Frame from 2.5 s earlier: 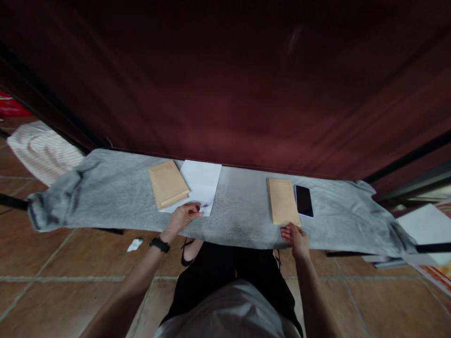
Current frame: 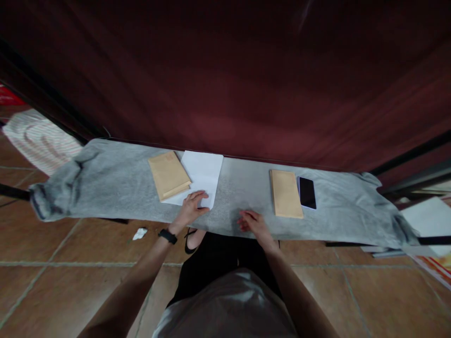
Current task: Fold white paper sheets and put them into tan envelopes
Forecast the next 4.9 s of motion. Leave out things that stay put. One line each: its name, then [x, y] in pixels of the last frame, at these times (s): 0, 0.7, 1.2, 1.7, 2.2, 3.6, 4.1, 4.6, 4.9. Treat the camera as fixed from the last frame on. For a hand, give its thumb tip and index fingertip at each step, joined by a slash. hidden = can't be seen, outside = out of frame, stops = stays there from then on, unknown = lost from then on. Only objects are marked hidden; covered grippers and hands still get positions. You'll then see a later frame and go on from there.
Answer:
white paper sheet: [202, 177] [201, 179] [240, 190] [245, 193] stops
left hand: [207, 209]/[208, 198] [205, 208]/[205, 193] [208, 210]/[215, 204] [231, 209]/[232, 199] [243, 202]/[248, 188] [248, 187]/[250, 179] [241, 179]/[239, 170] [232, 224]/[237, 210] [228, 217]/[236, 213]

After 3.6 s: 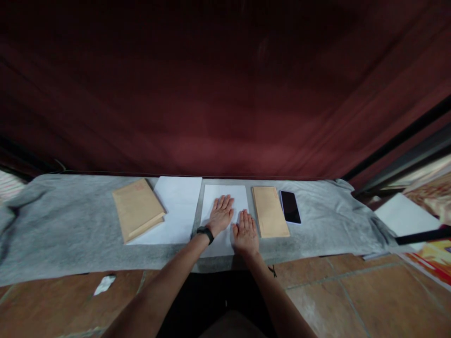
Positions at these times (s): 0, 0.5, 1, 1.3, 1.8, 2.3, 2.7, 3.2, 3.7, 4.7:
white paper sheet: [224, 217] [224, 218] [225, 218] [225, 218] [218, 232] [224, 216] [226, 222] [225, 220] [225, 222] [228, 227]
left hand: [230, 210]/[232, 200] [222, 202]/[220, 192] [214, 258]/[219, 240] [209, 251]/[218, 243] [188, 228]/[190, 222] [204, 233]/[207, 228] [216, 228]/[214, 226] [229, 245]/[230, 228] [215, 266]/[219, 241] [190, 261]/[213, 245]
right hand: [235, 226]/[242, 213] [235, 226]/[242, 212] [237, 227]/[241, 214] [237, 240]/[237, 226] [259, 235]/[254, 234] unknown

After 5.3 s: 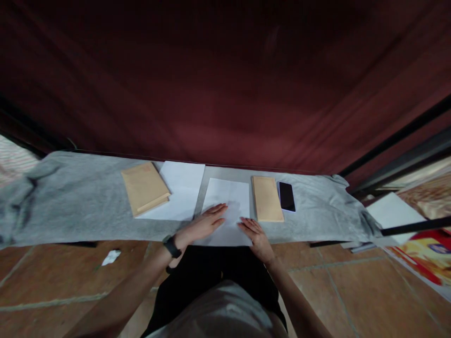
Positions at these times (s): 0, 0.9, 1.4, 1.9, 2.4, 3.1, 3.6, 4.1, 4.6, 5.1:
white paper sheet: [225, 210] [224, 205] [224, 206] [224, 205] [225, 203] [225, 202] stops
left hand: [220, 221]/[228, 209] [224, 186]/[219, 177] [243, 192]/[241, 182] [229, 218]/[234, 207] [203, 230]/[211, 219] [203, 211]/[201, 216] [205, 201]/[203, 206] [205, 203]/[203, 201] [211, 201]/[211, 195] [224, 201]/[226, 192]
right hand: [249, 239]/[237, 225] [242, 235]/[238, 217] [243, 237]/[237, 217] [242, 236]/[238, 217] [245, 231]/[237, 221] [246, 212]/[245, 215] [243, 205]/[251, 196] [242, 205]/[247, 195] [228, 207]/[232, 196] [227, 198]/[227, 191]

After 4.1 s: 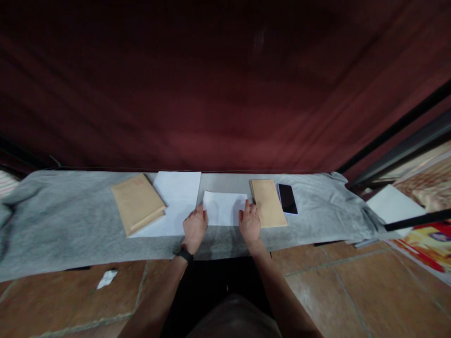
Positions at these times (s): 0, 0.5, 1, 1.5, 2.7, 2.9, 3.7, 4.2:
left hand: [204, 213]/[202, 211] [210, 211]/[210, 204] [224, 210]/[225, 199] [217, 205]/[212, 194] [220, 216]/[214, 203] [223, 216]/[221, 202] [223, 208]/[226, 198] [218, 206]/[214, 195]
right hand: [243, 212]/[247, 201] [228, 216]/[231, 203] [227, 206]/[227, 198] [232, 206]/[236, 195] [236, 212]/[239, 201] [235, 213]/[239, 201] [226, 206]/[227, 197] [232, 206]/[237, 195]

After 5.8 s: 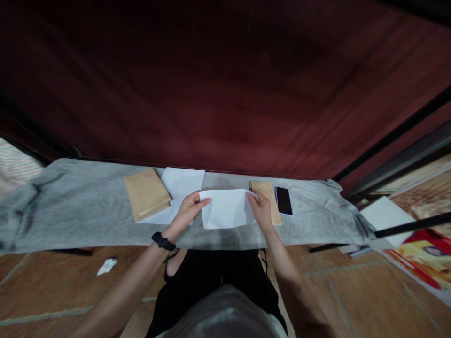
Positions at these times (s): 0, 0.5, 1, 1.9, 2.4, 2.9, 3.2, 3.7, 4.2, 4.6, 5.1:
left hand: [211, 200]/[211, 201] [214, 217]/[214, 217] [213, 219]/[212, 216] [225, 201]/[224, 192] [238, 202]/[241, 196] [225, 215]/[226, 204] [220, 234]/[223, 221] [221, 237]/[227, 225] [221, 240]/[225, 227] [221, 244]/[227, 227] [218, 245]/[223, 226]
right hand: [248, 195]/[245, 194] [227, 184]/[223, 179] [225, 223]/[224, 212] [225, 222]/[225, 211] [225, 223]/[228, 213] [225, 223]/[226, 211] [224, 218]/[221, 209] [219, 200]/[216, 192] [223, 222]/[222, 210] [231, 229]/[233, 216] [235, 233]/[237, 218]

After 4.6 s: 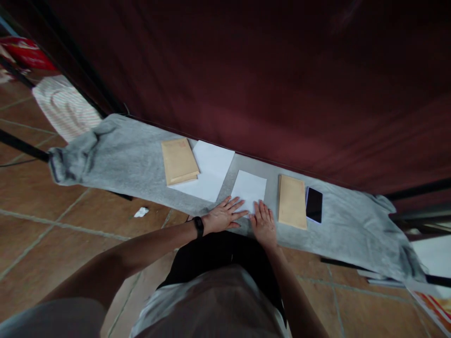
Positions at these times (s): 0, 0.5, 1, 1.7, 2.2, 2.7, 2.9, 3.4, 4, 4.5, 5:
left hand: [238, 227]/[248, 214] [236, 228]/[244, 212] [243, 215]/[246, 202] [242, 209]/[242, 195] [241, 214]/[241, 199] [247, 208]/[250, 196] [245, 205]/[247, 192] [243, 208]/[246, 195] [241, 212]/[247, 202] [240, 197]/[240, 187] [232, 200]/[233, 193]
right hand: [251, 217]/[255, 204] [254, 222]/[259, 208] [254, 221]/[260, 208] [254, 219]/[259, 207] [251, 222]/[255, 209] [252, 207]/[252, 198] [250, 205]/[253, 195] [253, 209]/[260, 197] [255, 213]/[259, 201] [253, 219]/[259, 204] [260, 221]/[252, 211]

